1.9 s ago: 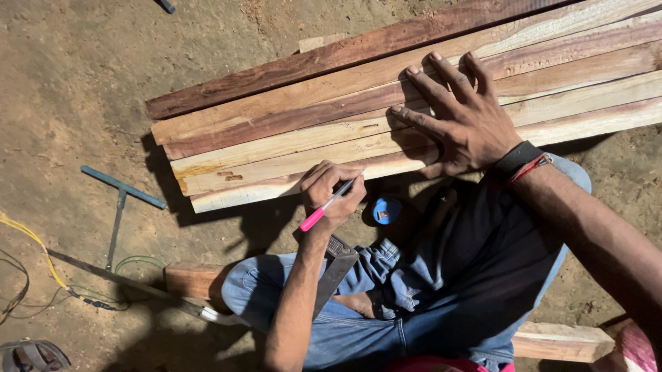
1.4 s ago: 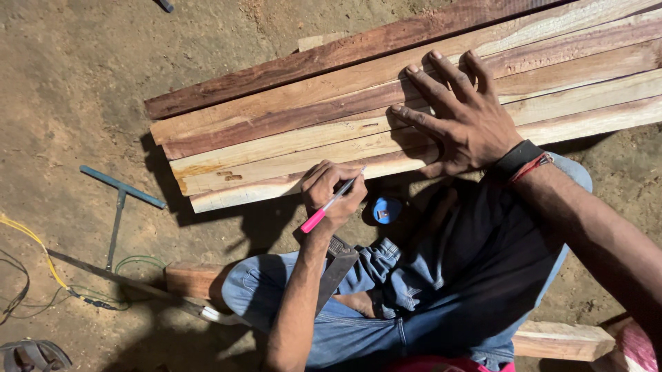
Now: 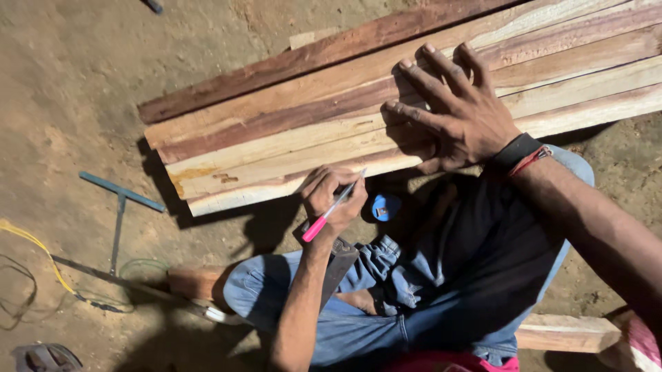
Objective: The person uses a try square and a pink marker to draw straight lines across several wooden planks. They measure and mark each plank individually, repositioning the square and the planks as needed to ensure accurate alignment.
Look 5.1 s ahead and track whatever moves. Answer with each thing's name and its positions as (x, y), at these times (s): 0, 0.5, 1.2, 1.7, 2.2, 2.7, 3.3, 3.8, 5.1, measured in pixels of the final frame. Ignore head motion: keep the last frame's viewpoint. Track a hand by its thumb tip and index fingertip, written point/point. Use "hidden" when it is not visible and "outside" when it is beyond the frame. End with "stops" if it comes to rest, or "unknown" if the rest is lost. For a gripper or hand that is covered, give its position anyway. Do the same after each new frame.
pink marker pen: (330, 210) (331, 209) (332, 211) (334, 209) (322, 210) (329, 242) (266, 208) (263, 209) (187, 180)
pinkish wooden plank with pale edge: (416, 156) (416, 156) (416, 156) (416, 156) (416, 156) (416, 156) (442, 125) (443, 152) (434, 146)
pale wooden plank with knot holes: (414, 134) (414, 134) (414, 134) (414, 134) (414, 134) (414, 134) (414, 134) (414, 134) (437, 115)
left hand: (359, 179)/(352, 181) (358, 176)/(350, 180) (362, 179)/(356, 181) (363, 178)/(357, 181) (351, 178)/(346, 179) (324, 206)/(320, 196) (267, 181)/(254, 173) (262, 172)/(259, 157) (184, 142)/(186, 142)
right hand: (419, 185)/(390, 104) (425, 192)/(390, 107) (425, 194)/(389, 107) (425, 194)/(390, 107) (426, 194)/(389, 107) (418, 162)/(392, 88) (430, 121)/(411, 92) (429, 151)/(415, 140) (484, 87)/(482, 49)

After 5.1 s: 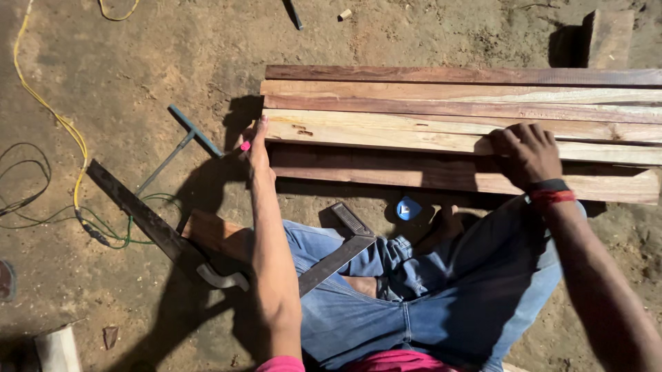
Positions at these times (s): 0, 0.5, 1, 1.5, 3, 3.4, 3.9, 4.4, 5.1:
pink marker pen: (246, 145) (301, 126) (335, 250) (338, 305) (373, 192) (371, 194) (370, 199) (350, 164) (364, 145)
metal try square: (327, 266) (327, 266) (327, 266) (340, 248) (375, 120) (372, 117) (369, 110) (374, 113) (382, 97)
pale wooden plank with knot holes: (465, 143) (500, 106) (513, 116) (494, 118) stops
left hand: (264, 114)/(260, 118) (318, 98)/(309, 116) (354, 238)/(336, 213) (330, 277)/(332, 257) (394, 168)/(387, 156) (395, 169)/(388, 157) (394, 173)/(386, 158) (361, 136)/(359, 123) (375, 125)/(371, 118)
right hand: (491, 158)/(496, 129) (590, 118)/(598, 97) (563, 132)/(570, 84) (456, 162)/(461, 133) (410, 111)/(408, 80) (410, 111)/(410, 81) (411, 113)/(409, 80) (406, 112)/(415, 85) (401, 113)/(408, 87)

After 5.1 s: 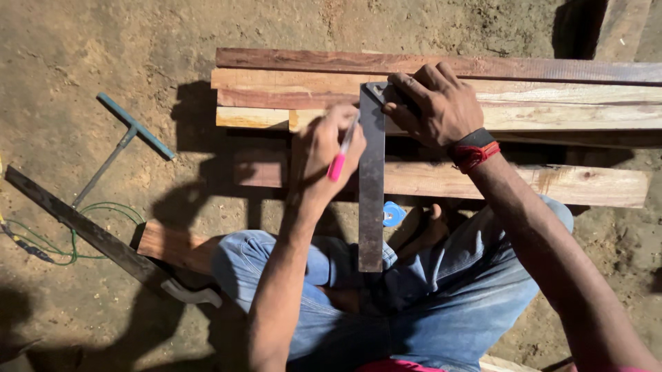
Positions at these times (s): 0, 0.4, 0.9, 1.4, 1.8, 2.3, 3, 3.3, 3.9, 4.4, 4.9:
pink marker pen: (343, 151) (344, 166) (302, 181) (302, 186) (313, 171) (311, 163) (336, 143) (333, 168) (330, 191) (326, 214) (314, 190)
metal try square: (372, 165) (371, 166) (369, 164) (368, 164) (368, 165) (369, 166) (369, 167) (367, 167) (366, 167) (347, 162) (351, 162)
left hand: (357, 127)/(352, 117) (357, 146)/(354, 132) (318, 161)/(315, 146) (319, 167)/(314, 154) (328, 153)/(322, 134) (326, 143)/(318, 126) (349, 122)/(345, 104) (350, 148)/(349, 131) (344, 175)/(343, 157) (347, 191)/(338, 174) (329, 164)/(325, 146)
right hand: (386, 109)/(394, 76) (387, 109)/(393, 73) (391, 106)/(388, 59) (393, 108)/(390, 60) (394, 107)/(392, 65) (396, 108)/(392, 66) (391, 108)/(389, 71) (391, 110)/(388, 72) (390, 110)/(387, 69) (368, 104)/(365, 65) (370, 104)/(373, 64)

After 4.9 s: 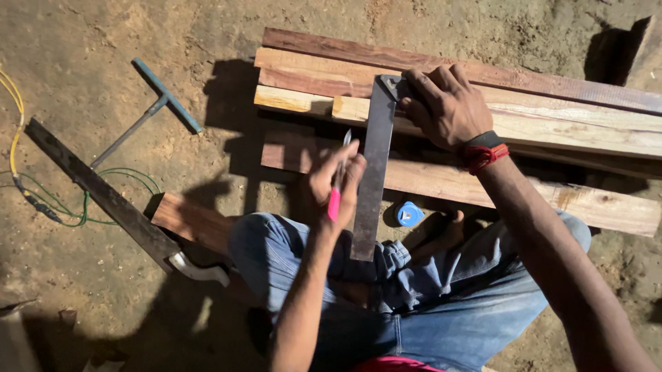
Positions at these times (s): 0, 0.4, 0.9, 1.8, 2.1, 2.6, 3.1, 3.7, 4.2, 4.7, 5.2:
pink marker pen: (338, 181) (350, 145) (367, 192) (267, 259) (269, 251) (284, 243) (291, 243) (295, 244) (294, 266) (336, 256) (305, 230)
metal try square: (375, 159) (372, 161) (371, 150) (264, 209) (266, 204) (278, 200) (282, 198) (285, 200) (287, 201) (431, 181) (431, 71)
pale wooden plank with knot holes: (507, 129) (507, 129) (507, 129) (556, 120) (551, 122) (581, 86) (629, 29) (580, 126) (548, 128) stops
left hand: (357, 157)/(355, 140) (367, 119)/(366, 109) (382, 184)/(362, 170) (284, 241)/(265, 235) (285, 236)/(266, 230) (295, 229)/(278, 221) (302, 228)/(284, 221) (304, 230)/(287, 223) (309, 238)/(292, 233) (350, 219)/(335, 214) (315, 213)/(301, 205)
right hand: (403, 104)/(411, 65) (401, 104)/(407, 71) (400, 101)/(404, 55) (538, 136)/(558, 82) (521, 135)/(548, 88) unknown

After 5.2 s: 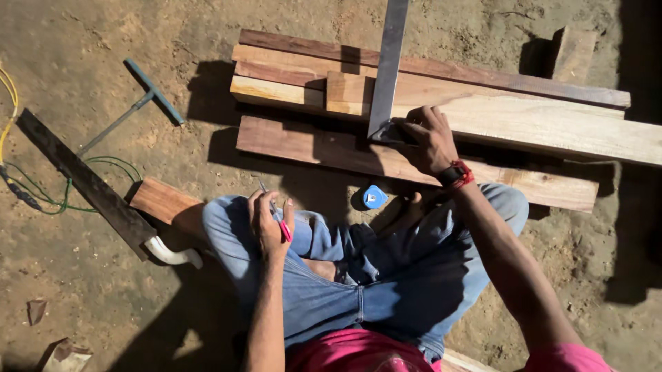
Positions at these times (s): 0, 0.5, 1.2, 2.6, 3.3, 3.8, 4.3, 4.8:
pink marker pen: (279, 218) (282, 223) (305, 189) (338, 110) (361, 105) (359, 90) (328, 172) (290, 220)
metal try square: (388, 70) (384, 75) (385, 76) (383, 80) (382, 77) (382, 73) (384, 74) (368, 72)
left hand: (289, 202)/(275, 194) (291, 205)/(278, 195) (314, 167)/(312, 152) (347, 96)/(345, 86) (374, 96)/(371, 92) (371, 79)/(370, 76) (339, 169)/(339, 155) (299, 209)/(295, 200)
right hand: (393, 144)/(398, 120) (392, 143)/(394, 120) (390, 146)/(393, 120) (387, 149)/(390, 125) (386, 149)/(387, 126) (387, 147)/(387, 126) (388, 146)/(390, 123) (377, 141)/(378, 118)

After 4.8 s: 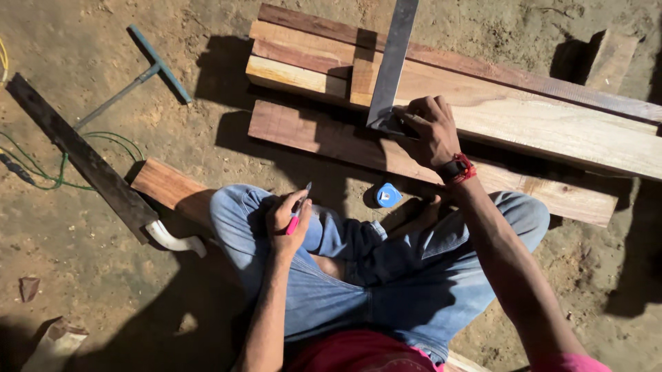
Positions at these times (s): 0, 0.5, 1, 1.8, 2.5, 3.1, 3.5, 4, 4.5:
pink marker pen: (297, 212) (301, 212) (301, 213) (342, 122) (357, 127) (374, 39) (258, 206) (272, 210) (273, 212)
metal try square: (392, 62) (392, 66) (392, 65) (391, 66) (389, 65) (392, 57) (408, 60) (387, 60) (387, 60)
left hand: (307, 201)/(304, 192) (310, 201)/(306, 191) (310, 201)/(306, 191) (354, 108)/(352, 97) (365, 118)/(361, 117) (388, 33)/(386, 28) (271, 181)/(268, 173) (278, 194)/(275, 185) (278, 194)/(275, 186)

